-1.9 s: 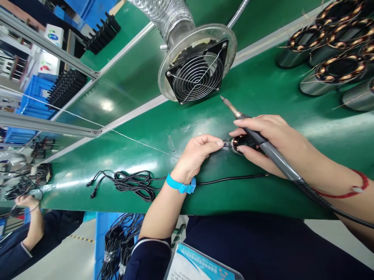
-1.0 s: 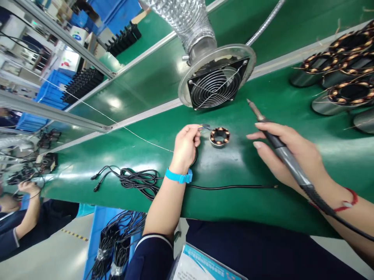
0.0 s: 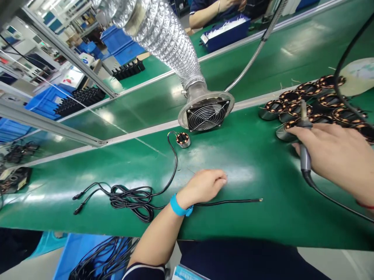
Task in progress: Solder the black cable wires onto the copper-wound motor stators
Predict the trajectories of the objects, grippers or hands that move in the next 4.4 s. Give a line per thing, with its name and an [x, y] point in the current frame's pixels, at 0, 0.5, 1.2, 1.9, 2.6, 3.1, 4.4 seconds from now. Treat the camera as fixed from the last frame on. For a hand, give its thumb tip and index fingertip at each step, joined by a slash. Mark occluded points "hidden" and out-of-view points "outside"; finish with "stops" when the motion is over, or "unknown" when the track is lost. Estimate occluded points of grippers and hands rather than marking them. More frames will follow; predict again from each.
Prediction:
soldering iron: [305, 148] [249, 180] [247, 176] [249, 174] [271, 166] [293, 174] [293, 174]
copper-wound motor stator: [290, 131] [231, 164] [229, 167] [232, 165] [242, 158] stops
thin silver solder wire: [146, 145] [141, 147] [149, 140] [149, 142] [149, 143] [150, 143] [149, 137]
left hand: [225, 182]/[226, 188] [216, 165]/[216, 166] [225, 154]/[221, 164] [226, 171]/[221, 171] [235, 207]/[233, 200] [231, 183]/[223, 182] [227, 165]/[225, 166]
right hand: [292, 139]/[288, 132] [242, 169]/[229, 165] [228, 173]/[223, 160] [231, 170]/[226, 157] [247, 163]/[243, 144] [255, 165]/[255, 146] [257, 160]/[254, 143]

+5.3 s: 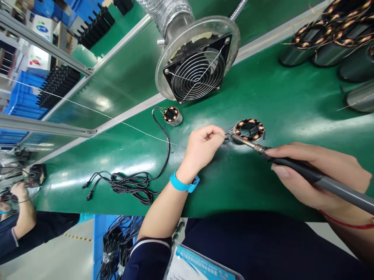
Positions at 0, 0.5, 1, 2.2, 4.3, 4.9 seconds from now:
soldering iron: [310, 174] [307, 169] [313, 169] [307, 169] hidden [275, 147]
black power cable: [141, 193] [142, 192] [142, 191] [142, 192] [135, 199] [135, 202]
thin silver solder wire: [131, 127] [132, 128] [132, 126] [134, 125] [127, 125] [129, 118]
left hand: [222, 136]/[224, 140] [221, 135]/[224, 139] [221, 134]/[224, 138] [221, 134]/[222, 139] [219, 129]/[216, 134] [229, 137]/[230, 144]

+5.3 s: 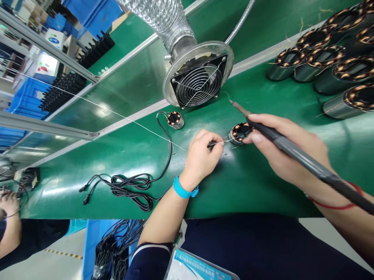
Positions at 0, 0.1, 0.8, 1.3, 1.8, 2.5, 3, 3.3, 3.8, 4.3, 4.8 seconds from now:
soldering iron: [283, 144] [300, 153] [298, 176] [293, 166] [302, 173] [293, 157] [270, 152] [260, 156] [266, 152] [266, 151] [307, 188]
thin silver solder wire: [137, 124] [136, 126] [143, 129] [142, 128] [142, 128] [142, 128] [140, 127] [137, 130] [142, 124] [137, 131] [143, 129]
right hand: [250, 135]/[245, 119] [259, 144]/[258, 128] [267, 165]/[263, 166] [260, 157]/[252, 146] [274, 167]/[268, 158] [257, 145]/[253, 123] [242, 143]/[241, 120] [237, 144]/[233, 127] [237, 143]/[236, 123] [242, 139]/[237, 121] [274, 172]/[271, 172]

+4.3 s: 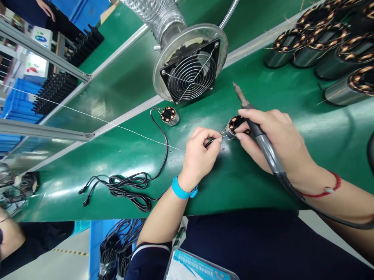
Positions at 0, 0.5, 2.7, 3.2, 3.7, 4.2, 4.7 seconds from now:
soldering iron: [264, 143] [308, 181] [308, 176] [298, 137] [268, 138] [261, 145] [260, 145]
copper-wound motor stator: [238, 127] [241, 127] [241, 127] [240, 126] [238, 127] [237, 139] [237, 141]
thin silver solder wire: [129, 130] [134, 127] [136, 129] [134, 127] [129, 128] [127, 134] [124, 133]
left hand: [216, 139]/[221, 141] [217, 142]/[222, 145] [219, 139]/[224, 144] [219, 138]/[224, 142] [219, 140]/[217, 136] [230, 139]/[217, 143] [233, 141]/[230, 152]
right hand: [239, 132]/[232, 113] [273, 165]/[270, 165] [272, 167]/[273, 161] [250, 132]/[239, 117] [238, 133]/[230, 118] [231, 145]/[224, 129] [233, 134]/[226, 124]

